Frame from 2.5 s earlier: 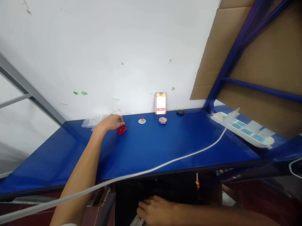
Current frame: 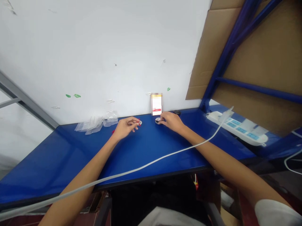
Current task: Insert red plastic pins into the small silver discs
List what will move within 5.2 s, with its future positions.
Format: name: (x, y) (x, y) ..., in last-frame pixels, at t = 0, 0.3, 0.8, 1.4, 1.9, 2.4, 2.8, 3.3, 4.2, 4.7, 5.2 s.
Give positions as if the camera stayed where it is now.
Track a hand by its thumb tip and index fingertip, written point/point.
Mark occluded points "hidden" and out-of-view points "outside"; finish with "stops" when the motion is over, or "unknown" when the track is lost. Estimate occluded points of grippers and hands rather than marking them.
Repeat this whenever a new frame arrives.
small silver disc: (159, 119) (159, 119) (161, 115) (150, 125) (149, 124) (148, 125) (148, 126) (148, 127) (149, 125) (148, 126) (147, 128)
red plastic pin: (139, 124) (139, 124) (139, 122) (145, 123) (145, 124) (146, 126) stops
left hand: (141, 124)/(140, 123) (141, 125)/(141, 124) (142, 123)/(142, 122) (144, 123)/(144, 123) (146, 124)/(145, 124) (146, 126)/(148, 125) (146, 126)/(148, 126) (148, 126)/(148, 126) stops
right hand: (160, 122)/(162, 122) (159, 125)/(162, 123) (159, 116)/(160, 116) (152, 127)/(150, 128) (151, 128)/(148, 126) (149, 129)/(147, 126) (148, 133)/(146, 120) (148, 135)/(145, 121) stops

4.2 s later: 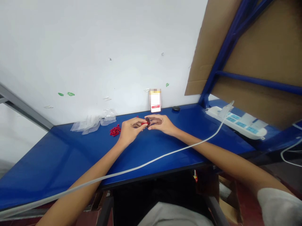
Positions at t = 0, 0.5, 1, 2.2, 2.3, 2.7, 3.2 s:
right hand: (149, 131)/(145, 118) (148, 132)/(144, 119) (146, 132)/(144, 120) (149, 126)/(146, 123) (150, 125)/(146, 124) (151, 121)/(149, 122) (151, 123)/(146, 123)

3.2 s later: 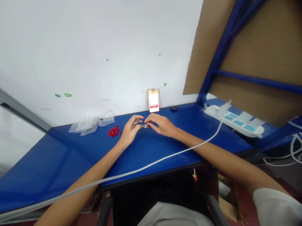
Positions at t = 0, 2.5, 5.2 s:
white power cable: (147, 166) (147, 166) (179, 151)
small silver disc: (144, 126) (141, 119) (141, 119)
red plastic pin: (145, 124) hidden (143, 118)
red plastic pin: hidden (136, 120) (125, 114)
left hand: (143, 125)/(145, 120) (138, 120)/(138, 122) (127, 115)/(127, 113)
right hand: (149, 124)/(144, 124) (172, 105)/(179, 116) (197, 207)/(185, 185)

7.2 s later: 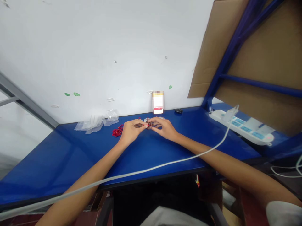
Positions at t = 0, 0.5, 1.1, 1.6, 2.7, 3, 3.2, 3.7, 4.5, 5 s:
small silver disc: (150, 125) (150, 126) (150, 126) (150, 127) (149, 130) (148, 128) (147, 129) (143, 123) (141, 118) (141, 118)
red plastic pin: (148, 125) (148, 126) (147, 126) (147, 127) (151, 128) (150, 127) (149, 128) (142, 120) (141, 117) (141, 117)
left hand: (147, 126)/(148, 125) (148, 126)/(148, 126) (148, 127)/(148, 126) (148, 127)/(150, 129) (145, 123)/(146, 121) (151, 130)/(151, 131) (150, 130)/(150, 131) (141, 122)/(143, 121) (145, 128)/(147, 124) (121, 117)/(122, 119)
right hand: (150, 128)/(148, 123) (151, 129)/(148, 124) (152, 129)/(148, 126) (151, 130)/(147, 123) (153, 128)/(152, 128) (152, 128)/(151, 128) (151, 128)/(151, 129) (159, 119)/(157, 119) (162, 119)/(159, 118) (162, 122)/(159, 122)

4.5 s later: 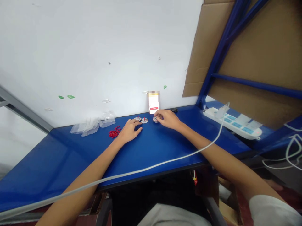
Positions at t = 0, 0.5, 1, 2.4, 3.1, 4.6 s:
small silver disc: hidden (156, 119) (154, 112) (146, 125) stops
left hand: (142, 128)/(143, 124) (117, 119)/(118, 121) (117, 127)/(117, 128) (144, 126)/(144, 124) (144, 128)/(145, 129) (145, 126)/(145, 123)
right hand: (157, 118)/(155, 118) (158, 122)/(156, 122) (157, 113)/(154, 113) (146, 129)/(143, 123) (146, 130)/(142, 124) (149, 125)/(146, 126)

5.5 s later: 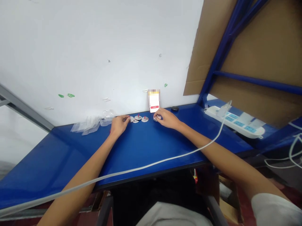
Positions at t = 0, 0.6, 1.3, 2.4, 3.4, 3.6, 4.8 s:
small silver disc: hidden (156, 117) (153, 113) (144, 123) (144, 124) (144, 124) (129, 120)
red plastic pin: hidden hidden hidden (142, 124) (144, 125) (145, 124) (128, 118)
left hand: (129, 118)/(130, 118) (120, 123)/(120, 124) (120, 125)/(119, 126) (143, 124)/(142, 121) (145, 124)/(141, 122) (146, 125)/(143, 122) (129, 119)/(129, 121)
right hand: (156, 118)/(154, 118) (158, 120)/(156, 120) (154, 113)/(154, 114) (146, 127)/(141, 120) (147, 126)/(145, 125) (146, 125)/(146, 125) (155, 118)/(153, 119)

